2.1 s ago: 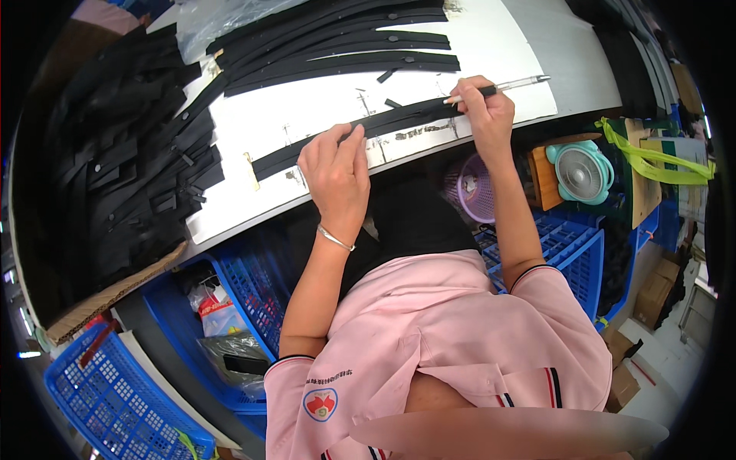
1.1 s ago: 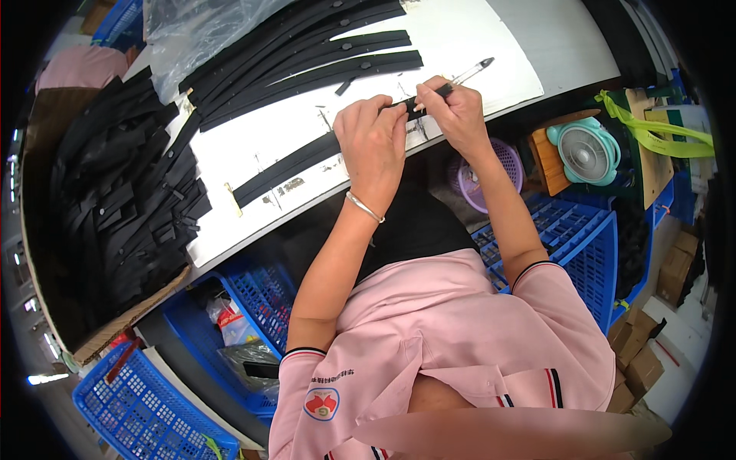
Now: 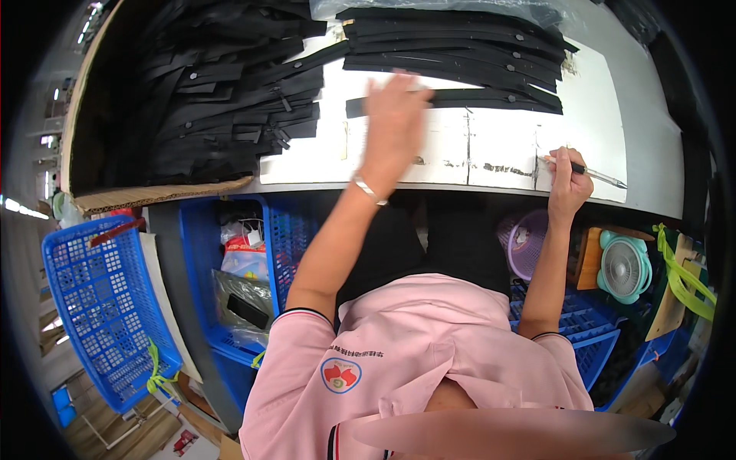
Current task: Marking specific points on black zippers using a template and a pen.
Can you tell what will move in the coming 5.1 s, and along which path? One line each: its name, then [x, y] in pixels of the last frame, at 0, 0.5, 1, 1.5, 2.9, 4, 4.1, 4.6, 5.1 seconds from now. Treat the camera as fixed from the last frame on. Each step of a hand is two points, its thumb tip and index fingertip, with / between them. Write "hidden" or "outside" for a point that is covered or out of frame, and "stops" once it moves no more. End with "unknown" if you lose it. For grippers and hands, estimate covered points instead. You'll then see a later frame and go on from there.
clear pen with black grip: [584, 171] [581, 170] [521, 206] [560, 212] [443, 133] [528, 144] [525, 144] [516, 145] [509, 146]
black zipper: hidden [232, 112] [420, 152] [459, 141] [457, 148] stops
left hand: [417, 110]/[427, 91] [306, 108]/[304, 100] [485, 153]/[487, 136] [428, 164]/[428, 135] [412, 181]/[387, 143] [409, 182]/[385, 144] [410, 182]/[385, 144] [464, 192]/[455, 150] [458, 189]/[454, 151]
right hand: [560, 150]/[551, 156] [555, 148]/[549, 151] [518, 172]/[527, 154] [556, 181]/[563, 168] [401, 134]/[405, 132] [490, 131]/[487, 134] [489, 134]/[485, 139] [479, 136]/[478, 139] [475, 144]/[475, 150]

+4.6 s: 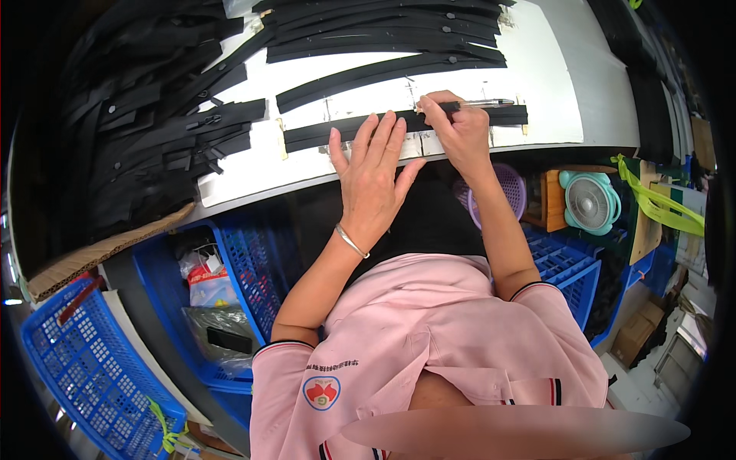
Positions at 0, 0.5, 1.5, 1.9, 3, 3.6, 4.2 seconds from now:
clear pen with black grip: [465, 106] [458, 109] [526, 105] [513, 106] [537, 121] [538, 119] [501, 145]
black zipper: [405, 122] [404, 122] [409, 121] [408, 122] [407, 116] [398, 65] [398, 65]
black zipper: hidden hidden hidden hidden hidden [163, 134] [351, 124]
left hand: [419, 164]/[402, 123] [412, 162]/[401, 125] [463, 137]/[461, 113] [475, 123]/[474, 111] [458, 135]/[462, 106] [258, 124]/[261, 100] [436, 114]/[440, 100]
right hand: [424, 104]/[424, 107] [421, 113]/[422, 119] [495, 96]/[487, 103] [485, 101]/[483, 106] [506, 111]/[501, 117] [505, 106]/[502, 111] [474, 122]/[483, 102]

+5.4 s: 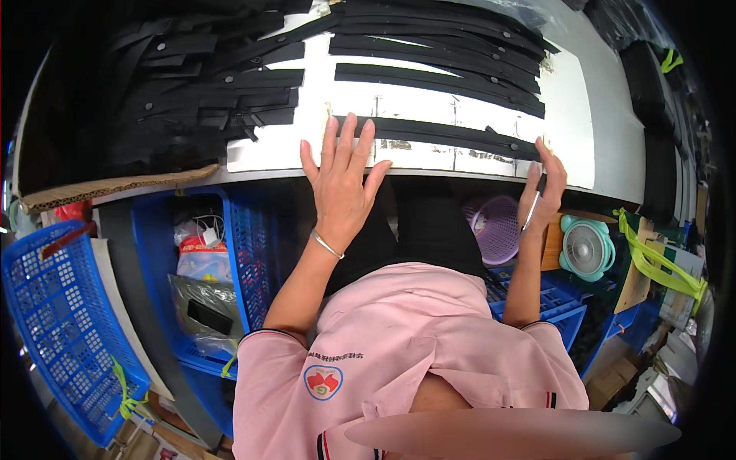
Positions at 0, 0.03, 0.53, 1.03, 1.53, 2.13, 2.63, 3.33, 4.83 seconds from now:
clear pen with black grip: [539, 190] [536, 188] [437, 117] [435, 120] [425, 126] [485, 152] [470, 162] [502, 137] [558, 148]
left hand: [386, 165]/[369, 126] [386, 165]/[370, 126] [391, 164]/[371, 124] [393, 165]/[369, 124] [400, 166]/[378, 121] [395, 159]/[370, 120] [439, 152]/[442, 130] [442, 144]/[447, 136] [438, 142]/[442, 136]
right hand: [528, 163]/[536, 145] [525, 158]/[532, 140] [390, 116]/[392, 116] [394, 118]/[395, 120] [406, 123]/[403, 126] [471, 141]/[474, 125] [455, 144]/[460, 132] [467, 122]/[464, 122] [532, 132]/[521, 137]

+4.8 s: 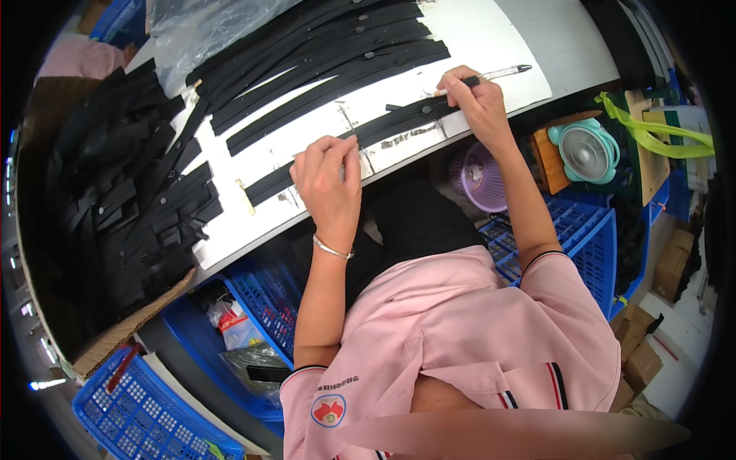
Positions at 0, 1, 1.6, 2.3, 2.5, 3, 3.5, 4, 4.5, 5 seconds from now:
clear pen with black grip: [483, 78] [462, 89] [460, 94] [499, 93] [498, 91] [494, 105] [455, 157] [483, 131] [465, 130] [331, 143]
black zipper: [359, 137] [353, 141] [353, 141] [335, 83] stops
black zipper: hidden [173, 155] [173, 155] [173, 155] [171, 158] [181, 190] [328, 141] [351, 128] [356, 134] [358, 136]
left hand: [354, 149]/[353, 142] [424, 117]/[419, 107] [421, 119]/[418, 107] [358, 85]/[354, 73] [220, 120]/[214, 97] [251, 124]/[251, 115] [392, 154]/[363, 116] [328, 183]/[287, 158] [329, 195]/[278, 175] [333, 197]/[279, 176]
right hand: [445, 80]/[439, 90] [430, 90]/[431, 95] [431, 101]/[433, 103] [464, 84]/[456, 94] [462, 84]/[455, 94] [455, 81]/[447, 73] [436, 128]/[439, 105] [466, 110]/[464, 91] [433, 111]/[423, 92] [294, 159]/[296, 155]

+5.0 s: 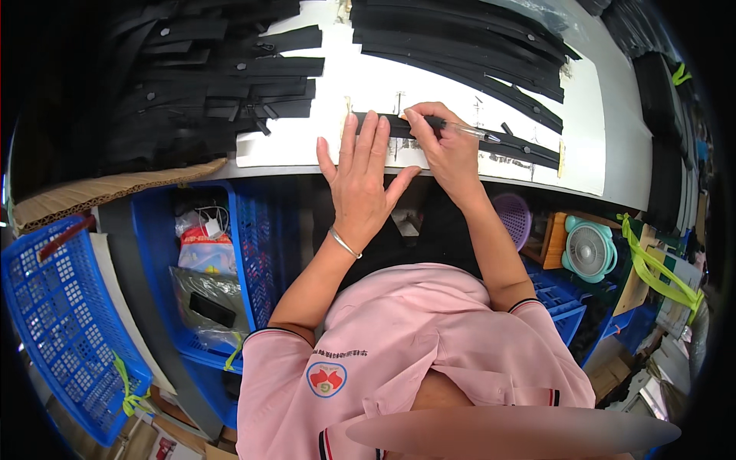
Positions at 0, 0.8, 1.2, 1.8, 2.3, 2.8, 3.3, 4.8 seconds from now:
clear pen with black grip: [451, 127] [444, 130] [524, 142] [515, 139] [508, 139] [576, 157] [560, 151] [574, 170]
black zipper: [462, 135] [462, 137] [456, 137] [461, 137] [459, 137] [458, 137] [460, 136] [467, 84]
left hand: [412, 171]/[382, 122] [414, 172]/[386, 124] [409, 171]/[378, 124] [472, 197]/[459, 141] [463, 188]/[458, 142] [456, 184]/[453, 142] [517, 159]/[522, 149] [508, 123]/[508, 96]
right hand: [409, 117]/[410, 115] [405, 131]/[405, 134] [489, 122]/[483, 130] [482, 124]/[482, 130] [479, 131]/[477, 138] [553, 140]/[542, 142] [539, 137]/[531, 140] [551, 149]/[543, 151]

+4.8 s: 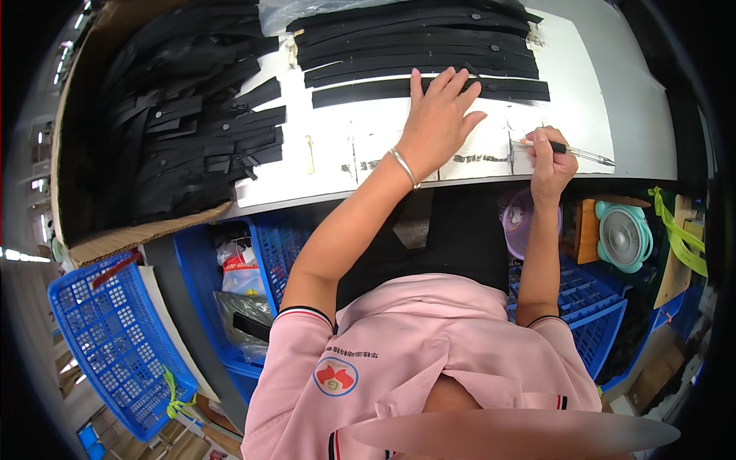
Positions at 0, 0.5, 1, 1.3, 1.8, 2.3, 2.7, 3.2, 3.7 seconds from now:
clear pen with black grip: [568, 151] [563, 148] [547, 162] [483, 194] [544, 195] [515, 179] [412, 135] [411, 135] [404, 140]
black zipper: hidden [196, 138] [324, 133] [364, 146] [431, 143] [427, 142] hidden hidden hidden
left hand: [481, 117]/[475, 88] [265, 130]/[266, 108] [412, 143]/[413, 125] [460, 166]/[459, 127] [399, 188]/[372, 146] [379, 185]/[344, 149] unknown
right hand: [537, 133]/[529, 137] [531, 129]/[525, 132] [520, 127]/[523, 111] [472, 165]/[477, 143] [533, 167]/[541, 147] [482, 145]/[479, 131] [372, 137]/[373, 134] [373, 140]/[376, 135] [368, 150]/[373, 152]

